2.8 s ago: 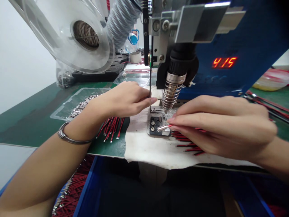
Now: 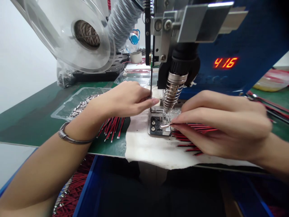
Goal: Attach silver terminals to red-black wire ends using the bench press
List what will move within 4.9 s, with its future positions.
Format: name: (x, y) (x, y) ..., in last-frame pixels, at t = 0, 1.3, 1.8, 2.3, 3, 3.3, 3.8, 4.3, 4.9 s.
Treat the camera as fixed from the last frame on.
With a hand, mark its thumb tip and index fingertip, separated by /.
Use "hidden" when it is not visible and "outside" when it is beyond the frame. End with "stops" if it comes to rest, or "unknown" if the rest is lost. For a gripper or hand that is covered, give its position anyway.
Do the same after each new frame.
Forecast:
red-black wire with silver terminal: (170, 125) (176, 134) (175, 126) (172, 130) (171, 131) (170, 135) (170, 132) (170, 130) (170, 129)
right hand: (176, 120)/(177, 124) (197, 131)/(181, 129) (190, 126)/(186, 126) (191, 134)/(182, 131) (187, 131)/(180, 131) (181, 132)/(177, 132) (182, 127)/(177, 131) (182, 125)/(179, 132) (179, 126)/(177, 130)

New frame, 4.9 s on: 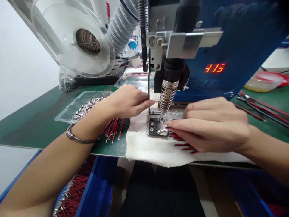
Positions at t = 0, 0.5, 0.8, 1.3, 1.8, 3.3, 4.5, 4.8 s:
right hand: (174, 126)/(172, 130) (175, 125)/(174, 127) (174, 125)/(172, 129) (174, 123)/(173, 128) (173, 124)/(173, 128) (176, 122)/(172, 127) stops

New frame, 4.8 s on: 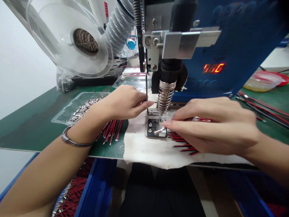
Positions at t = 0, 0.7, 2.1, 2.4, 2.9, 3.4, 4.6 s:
right hand: (177, 123)/(171, 130) (175, 123)/(170, 128) (176, 124)/(173, 131) (174, 126)/(171, 130) (175, 124)/(175, 132) (173, 129)/(171, 134) (174, 129)/(172, 133)

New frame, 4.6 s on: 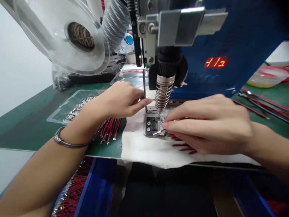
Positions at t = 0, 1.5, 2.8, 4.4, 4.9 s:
red-black wire with silver terminal: (162, 131) (161, 136) (173, 143) (98, 130) hidden
left hand: (150, 101)/(133, 107) (151, 102)/(134, 107) (156, 156)/(160, 165) (100, 122)/(96, 135) (111, 112)/(103, 121)
right hand: (173, 128)/(171, 133) (171, 131)/(170, 136) (178, 145)/(177, 146) (177, 155)/(199, 162) (182, 149)/(198, 157)

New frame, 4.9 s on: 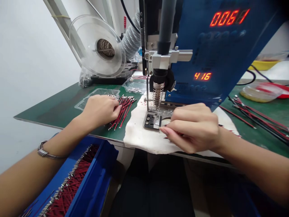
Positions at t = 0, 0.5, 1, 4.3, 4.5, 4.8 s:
left hand: (120, 107)/(113, 113) (106, 102)/(103, 101) (107, 106)/(105, 108) unknown
right hand: (163, 128)/(176, 139) (184, 116)/(181, 118) (181, 130)/(179, 134) (176, 140)/(175, 143) (175, 139)/(174, 143) (169, 128)/(170, 130)

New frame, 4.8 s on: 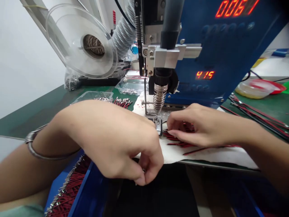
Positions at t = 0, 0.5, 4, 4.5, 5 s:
small silver terminal: (144, 171) (130, 131) hidden hidden hidden
left hand: (139, 175)/(138, 196) (132, 139)/(130, 140) unknown
right hand: (173, 134)/(174, 136) (165, 121)/(164, 123) (165, 123)/(164, 125) stops

